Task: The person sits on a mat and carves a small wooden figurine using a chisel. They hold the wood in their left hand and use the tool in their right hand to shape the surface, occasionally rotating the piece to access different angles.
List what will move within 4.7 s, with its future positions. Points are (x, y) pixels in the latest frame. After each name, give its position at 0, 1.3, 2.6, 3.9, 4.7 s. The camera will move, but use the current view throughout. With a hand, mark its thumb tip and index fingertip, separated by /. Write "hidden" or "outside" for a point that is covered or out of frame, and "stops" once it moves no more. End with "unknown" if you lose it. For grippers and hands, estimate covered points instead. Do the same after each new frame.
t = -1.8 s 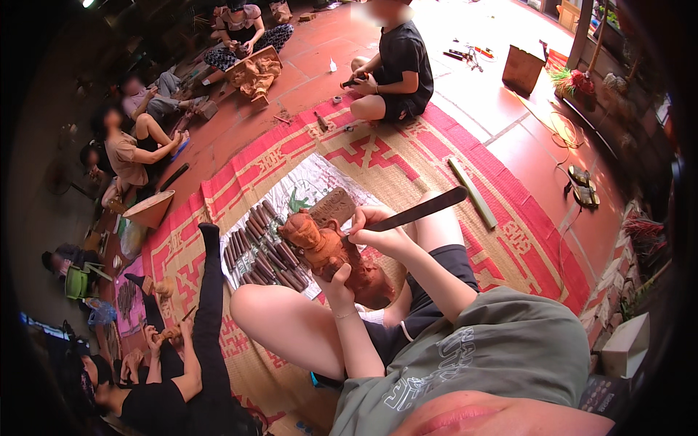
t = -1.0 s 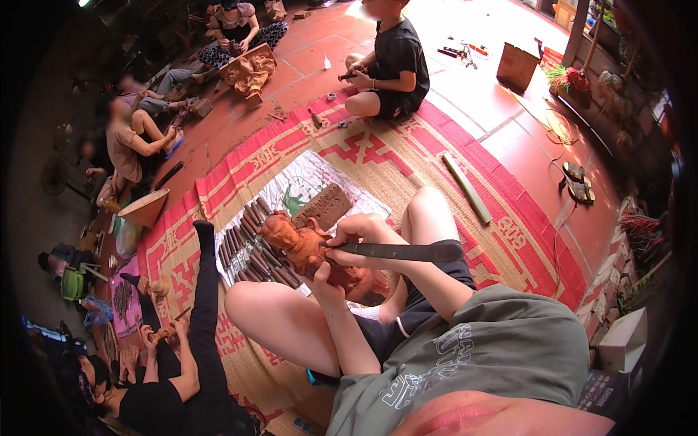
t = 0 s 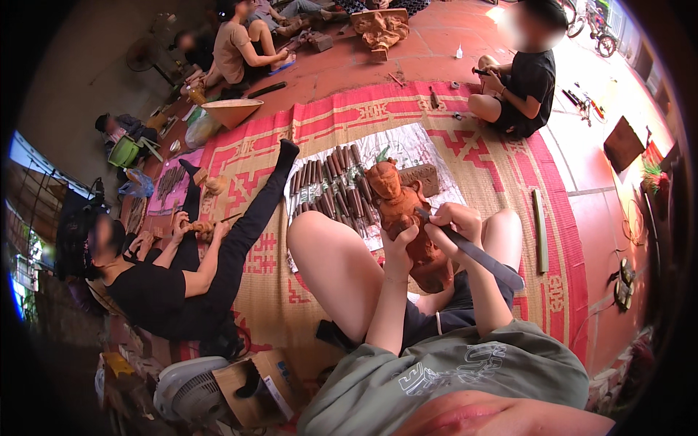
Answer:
reddish-brown carved wooden figurine: (407, 220) (413, 212) (423, 221) (425, 243) (419, 230)
long flat dark metal chisel: (471, 250) (497, 225) (400, 192) (427, 225) (470, 204)
left hand: (413, 230)/(405, 203) (430, 214)/(414, 205) (393, 199)/(396, 183) (430, 231)/(431, 221) (426, 215)/(420, 199)
right hand: (431, 227)/(440, 224) (458, 211)/(462, 213) (403, 189)/(409, 185) (408, 206)/(409, 204) (442, 190)/(439, 185)

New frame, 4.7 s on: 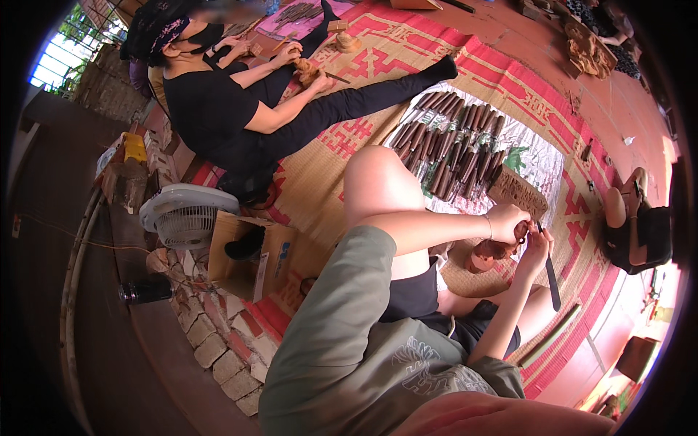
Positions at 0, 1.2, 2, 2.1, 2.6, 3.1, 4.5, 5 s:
reddish-brown carved wooden figurine: (499, 246) (485, 232) (489, 232) (490, 233) (489, 231) (487, 237) stops
long flat dark metal chisel: (549, 269) (503, 259) (498, 278) (504, 275) (503, 268) (501, 278) (496, 259) (502, 261)
left hand: (515, 242)/(524, 224) (502, 206)/(497, 192) (504, 210)/(500, 195) (505, 212)/(503, 196) (505, 212)/(504, 197) (504, 215)/(502, 200) (499, 212)/(498, 196) (494, 223)/(502, 198)
right hand: (543, 236)/(544, 229) (498, 235)/(502, 233) (493, 250)/(496, 249) (498, 245)/(501, 244) (498, 241)/(503, 239) (498, 248)/(499, 248) (483, 276)/(491, 283) (495, 273)/(500, 278)

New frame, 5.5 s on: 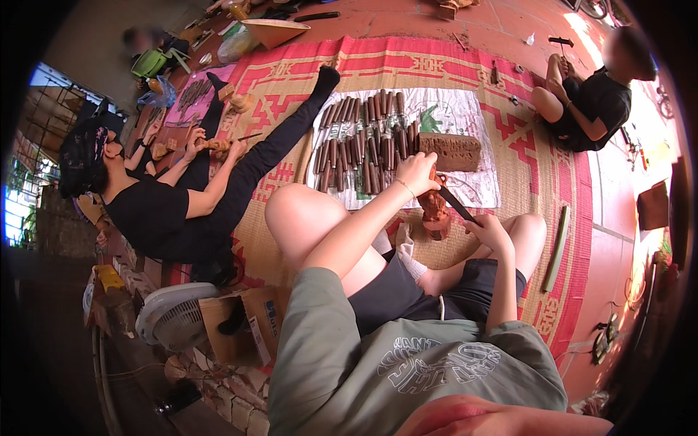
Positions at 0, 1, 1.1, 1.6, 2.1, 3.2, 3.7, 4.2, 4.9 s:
long flat dark metal chisel: (461, 209) (474, 197) (483, 197) (497, 204) (483, 209) (487, 204) (480, 200) (479, 199) (487, 200)
left hand: (439, 188)/(430, 163) (434, 190)/(427, 165) (432, 189)/(426, 164) (434, 190)/(430, 166) (434, 192)/(430, 169) (436, 196)/(428, 175) (434, 195)/(421, 175) (432, 193)/(419, 173) (437, 190)/(427, 173)
right hand: (465, 224)/(471, 230) (445, 188)/(441, 186) (456, 186)/(450, 187) (468, 195)/(463, 193) (460, 205)/(458, 203) (453, 197)/(452, 193) (448, 190)/(449, 192) (446, 192)/(448, 194) (456, 193)/(458, 195)

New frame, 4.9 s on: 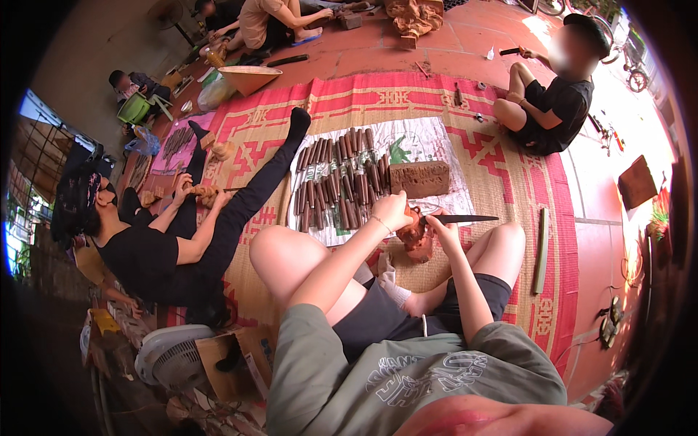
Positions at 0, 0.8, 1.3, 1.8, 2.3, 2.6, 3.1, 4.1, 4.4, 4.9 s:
long flat dark metal chisel: (459, 219) (461, 218) (466, 214) (441, 234) (442, 249) (439, 252) (445, 253) (442, 258) (440, 256) (448, 253)
left hand: (409, 218)/(398, 203) (408, 215)/(399, 201) (410, 200)/(394, 197) (410, 197)/(397, 196) (416, 204)/(407, 199) (419, 203)/(410, 197) (416, 200)/(408, 195) (413, 202)/(404, 196) stops
right hand: (428, 218)/(431, 219) (430, 216)/(433, 218) (433, 210)/(438, 208) (414, 218)/(422, 218) (420, 225)/(427, 228) (421, 225)/(428, 228) (423, 228)/(430, 232) (418, 233)/(425, 235) stops

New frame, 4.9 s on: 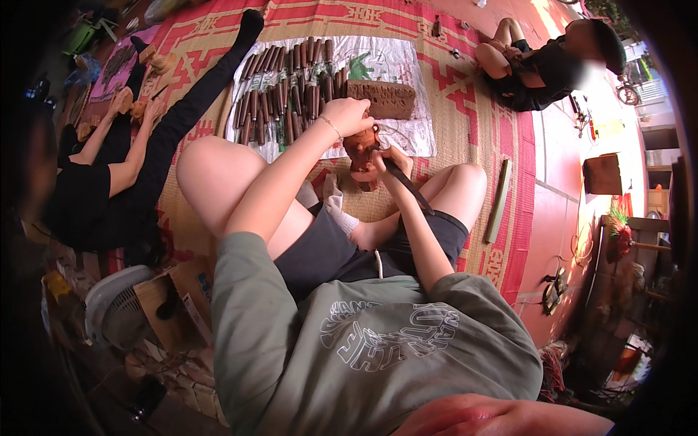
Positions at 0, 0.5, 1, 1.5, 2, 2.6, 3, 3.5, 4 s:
right hand: (375, 154)/(382, 159) (377, 149)/(384, 154) (380, 152)/(387, 155) (381, 150)/(387, 153) (381, 151)/(386, 152) (380, 143)/(386, 144) (382, 154)/(387, 157) (382, 146)/(388, 147) (384, 161)/(389, 161)

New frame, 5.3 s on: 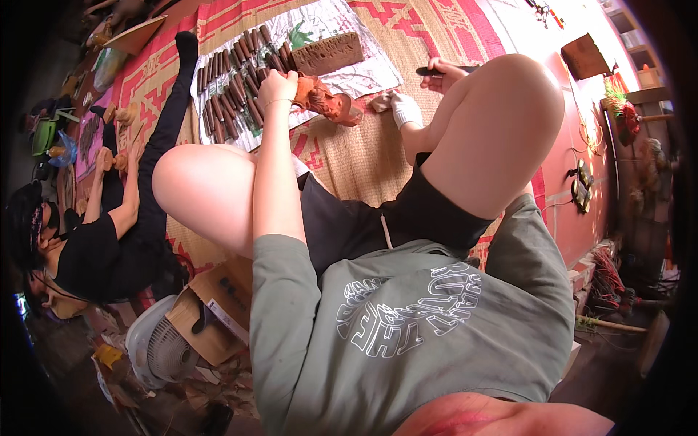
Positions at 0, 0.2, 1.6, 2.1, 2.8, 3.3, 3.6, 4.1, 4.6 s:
reddish-brown carved wooden figurine: (318, 99) (325, 92) (322, 99) (304, 88) (308, 85) (310, 85) (304, 84) (302, 93) (313, 99)
long flat dark metal chisel: (462, 70) (510, 13) (351, 32) (335, 79) (319, 92) (323, 89) (325, 83) (329, 76) (335, 64)
left hand: (290, 73)/(281, 81) (310, 62)/(297, 67) (308, 78)/(295, 75) (281, 80)/(281, 82) (285, 77)/(282, 82) (287, 77)/(283, 81) (287, 77)/(283, 81) (282, 85)/(278, 89) (286, 83)/(283, 87)
right hand: (433, 61)/(425, 66) outside/(463, 3) (307, 39)/(310, 39) (315, 76)/(317, 75) (309, 86)/(312, 81) (312, 85)/(316, 77) (309, 85)/(314, 82) (309, 93)/(313, 88) (311, 91)/(315, 93)

